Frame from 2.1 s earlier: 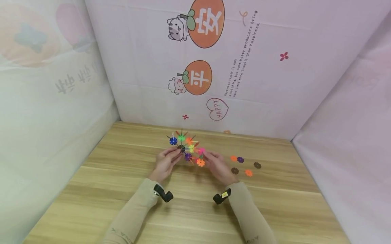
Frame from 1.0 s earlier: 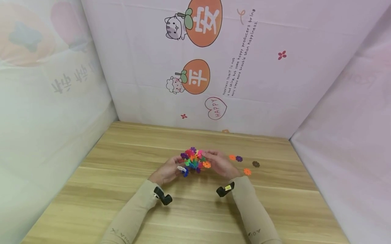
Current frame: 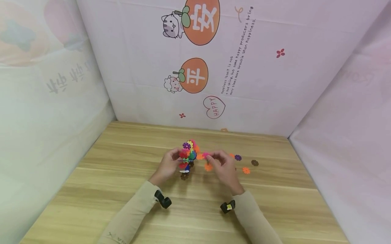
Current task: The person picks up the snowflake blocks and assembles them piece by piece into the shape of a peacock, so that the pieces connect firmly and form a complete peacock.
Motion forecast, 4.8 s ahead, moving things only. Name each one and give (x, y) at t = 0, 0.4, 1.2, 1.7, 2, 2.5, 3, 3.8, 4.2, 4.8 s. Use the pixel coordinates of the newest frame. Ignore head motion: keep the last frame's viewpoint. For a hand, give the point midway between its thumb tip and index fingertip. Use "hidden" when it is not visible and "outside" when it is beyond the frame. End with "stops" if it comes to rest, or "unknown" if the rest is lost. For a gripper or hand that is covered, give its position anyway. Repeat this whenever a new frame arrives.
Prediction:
multicolored snowflake block peacock assembly: (190, 158) (189, 159) (189, 158) (190, 159) (189, 160) (190, 160) (188, 161) (182, 167) (189, 166) (189, 166)
small blue, white and brown block cluster: (185, 172) (185, 172) (185, 172) (188, 171) (187, 174) (186, 173) (190, 172) (190, 176) stops
left hand: (190, 156) (190, 156) (191, 156) (191, 155) (191, 156) (191, 156) (186, 158) (174, 163) (175, 160) (236, 172)
right hand: (211, 157) (208, 157) (209, 158) (207, 157) (208, 157) (206, 157) (200, 152) (191, 158) (209, 153) (250, 169)

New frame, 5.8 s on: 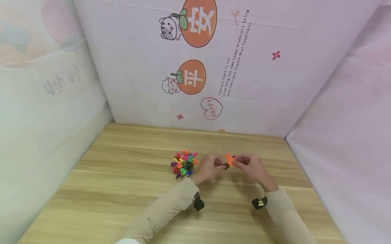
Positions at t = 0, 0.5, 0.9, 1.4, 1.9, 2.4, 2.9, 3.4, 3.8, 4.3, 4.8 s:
brown snowflake block: (226, 165) (208, 164) (204, 166) (203, 164) (197, 164) (198, 163) (199, 161) stops
orange snowflake block: (230, 161) (218, 163) (212, 164) (208, 161) (200, 158) (200, 157) (199, 154) (196, 154) stops
purple snowflake block: (234, 157) (234, 157) (234, 157) (234, 157) (234, 157) (237, 163) (214, 159) (206, 153) (203, 157) stops
left hand: (228, 166) (210, 167) (207, 168) (206, 166) (199, 164) (199, 163) stops
right hand: (236, 162) (222, 162) (216, 164) (214, 159) (236, 155) (239, 162) (221, 159) (213, 154) (210, 158) stops

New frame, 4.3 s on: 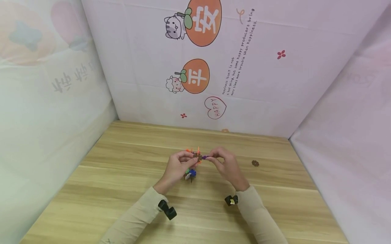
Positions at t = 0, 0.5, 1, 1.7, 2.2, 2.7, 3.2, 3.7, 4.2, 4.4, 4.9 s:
brown snowflake block: (199, 157) (200, 158) (198, 158) (195, 158) (194, 156) (192, 151) (191, 149) (191, 148) (193, 148) (194, 148) (197, 150)
orange snowflake block: (199, 150) (199, 151) (202, 170) (199, 164) (197, 162) (194, 158) (193, 156) (193, 155) (196, 155) (197, 155) (201, 158)
purple snowflake block: (205, 157) (203, 157) (209, 168) (198, 157) (196, 154) (194, 150) (192, 149) (192, 148) (195, 148) (195, 147) (193, 154)
brown snowflake block: (255, 163) (255, 163) (255, 163) (255, 163) (255, 165) (219, 157) (202, 159) (200, 158) (203, 159) (203, 159) (208, 159)
left hand: (200, 159) (201, 159) (204, 169) (201, 168) (199, 165) (198, 160) stops
right hand: (212, 159) (211, 159) (212, 166) (255, 156) (258, 165) (224, 156) (208, 160) (205, 161) (205, 160) (206, 159) (211, 160)

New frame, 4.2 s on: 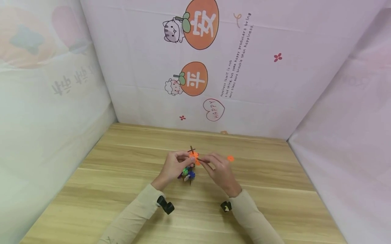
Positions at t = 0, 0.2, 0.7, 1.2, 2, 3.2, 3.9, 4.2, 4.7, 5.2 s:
brown snowflake block: (192, 149) (192, 149) (196, 151) (198, 164) hidden hidden hidden hidden hidden hidden
orange snowflake block: (194, 157) (195, 156) (199, 159) (203, 168) (198, 170) (195, 166) (194, 164) (195, 163) stops
purple snowflake block: (193, 149) (193, 149) (192, 156) (192, 164) (192, 177) (191, 174) (190, 174) (191, 174) (190, 172) (193, 169)
brown snowflake block: (200, 160) (201, 159) (206, 160) (208, 170) (202, 172) (199, 168) (198, 166) stops
orange snowflake block: (231, 159) (231, 159) (231, 159) (231, 159) (231, 159) (230, 159) (228, 160) (218, 156) (201, 157) (198, 159)
left hand: (199, 159) (200, 158) (198, 160) (199, 163) (198, 168) (196, 167) (195, 165) (196, 164) stops
right hand: (204, 161) (204, 161) (209, 161) (212, 168) (206, 170) (233, 161) (231, 159) (221, 155) (205, 156) (202, 158)

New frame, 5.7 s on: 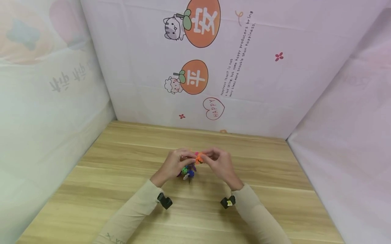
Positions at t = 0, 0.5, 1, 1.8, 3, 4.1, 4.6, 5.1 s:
brown snowflake block: hidden (197, 156) (198, 160) (208, 163) (217, 159) stops
orange snowflake block: (199, 159) (202, 156) (201, 164) (210, 169) (217, 164) stops
purple snowflake block: (195, 166) (197, 163) (200, 164) (203, 165) (211, 160) stops
brown snowflake block: (200, 161) (205, 154) (204, 163) (208, 169) (216, 166) stops
orange snowflake block: (199, 158) (207, 156) (204, 169) (211, 176) (218, 173) stops
small blue, white and brown block cluster: (189, 176) (189, 176) (189, 176) (189, 176) (198, 173) stops
left hand: (200, 159) (199, 156) (200, 161) (179, 148) (185, 153) (182, 163) (184, 155) (188, 163)
right hand: (204, 155) (211, 155) (211, 160) (214, 165) (223, 162) stops

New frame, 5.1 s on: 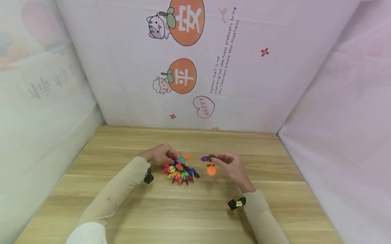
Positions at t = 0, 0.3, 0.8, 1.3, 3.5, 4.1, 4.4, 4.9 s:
multicolored snowflake block peacock assembly: (180, 169) (177, 168) (178, 169) (178, 170) hidden (172, 140) (174, 140) (177, 142)
brown snowflake block: (211, 157) (210, 157) (209, 157) (210, 157) (192, 142) (189, 141) (190, 141) (193, 142)
orange snowflake block: (211, 162) (210, 162) (210, 163) (211, 163) (190, 147) (187, 145) (187, 146) hidden
purple snowflake block: (205, 159) (204, 159) (203, 159) (204, 159) (185, 141) (183, 139) (184, 139) (188, 141)
brown snowflake block: (210, 165) (209, 165) (208, 165) (209, 166) (188, 148) hidden hidden hidden
orange snowflake block: (211, 171) (211, 171) (210, 171) (211, 172) (189, 155) stops
right hand: (217, 159) (216, 160) (216, 160) (215, 160) (197, 145) stops

